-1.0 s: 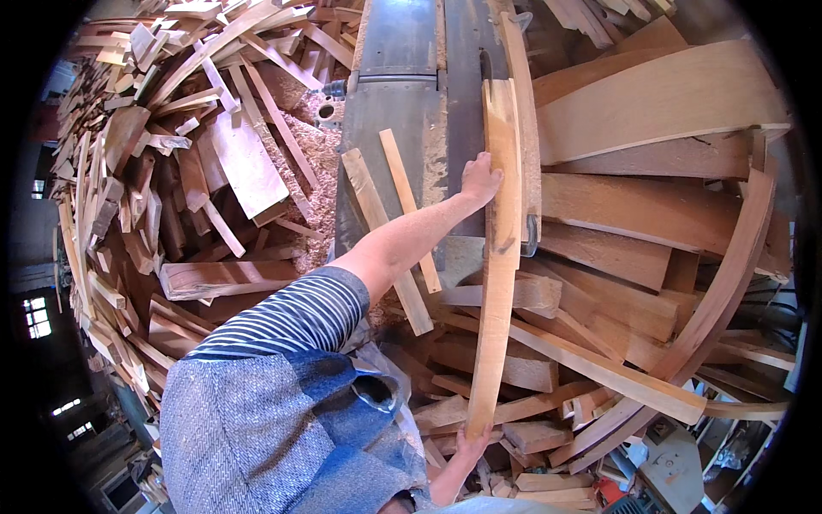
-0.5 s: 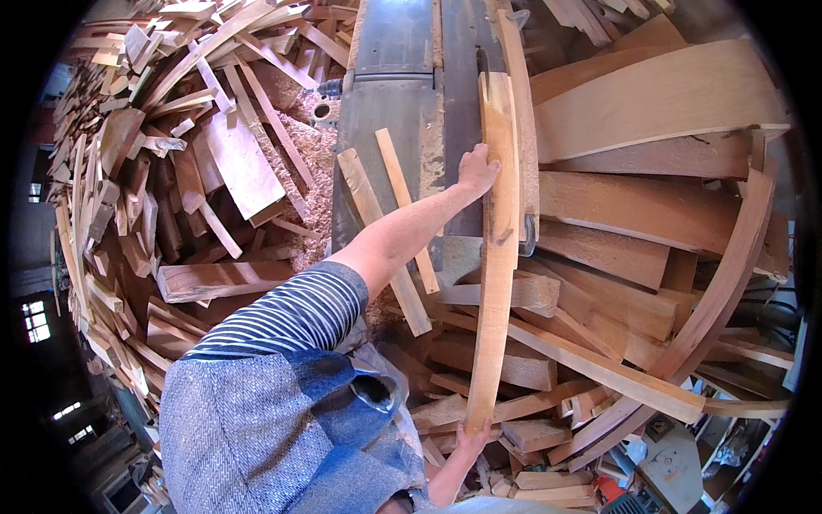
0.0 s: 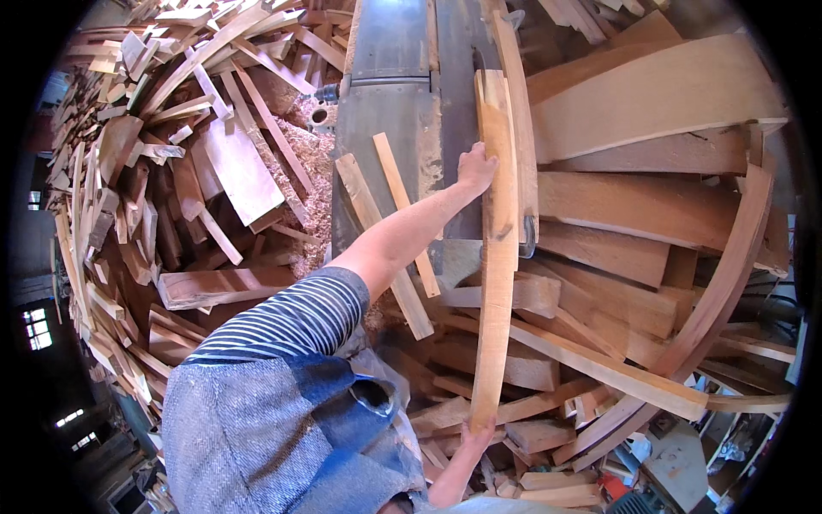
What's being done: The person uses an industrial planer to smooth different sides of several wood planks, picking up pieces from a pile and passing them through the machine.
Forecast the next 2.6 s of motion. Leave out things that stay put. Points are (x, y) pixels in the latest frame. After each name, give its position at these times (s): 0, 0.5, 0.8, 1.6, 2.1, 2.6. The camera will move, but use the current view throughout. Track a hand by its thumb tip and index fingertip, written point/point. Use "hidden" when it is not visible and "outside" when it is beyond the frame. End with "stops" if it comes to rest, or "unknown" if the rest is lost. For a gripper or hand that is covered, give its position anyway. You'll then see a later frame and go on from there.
long light wood plank: (500, 247) (503, 249) (506, 244) (504, 235) (503, 230) (503, 222)
left hand: (495, 161)/(485, 151) (498, 227)/(488, 217) (497, 221)/(489, 209) (497, 205)/(488, 192) (496, 194)/(486, 184) (497, 186)/(487, 178)
right hand: (495, 416)/(488, 410) (499, 412)/(492, 406) (499, 409)/(496, 402) (501, 398)/(499, 393) (504, 389)/(495, 384) (501, 384)/(496, 380)

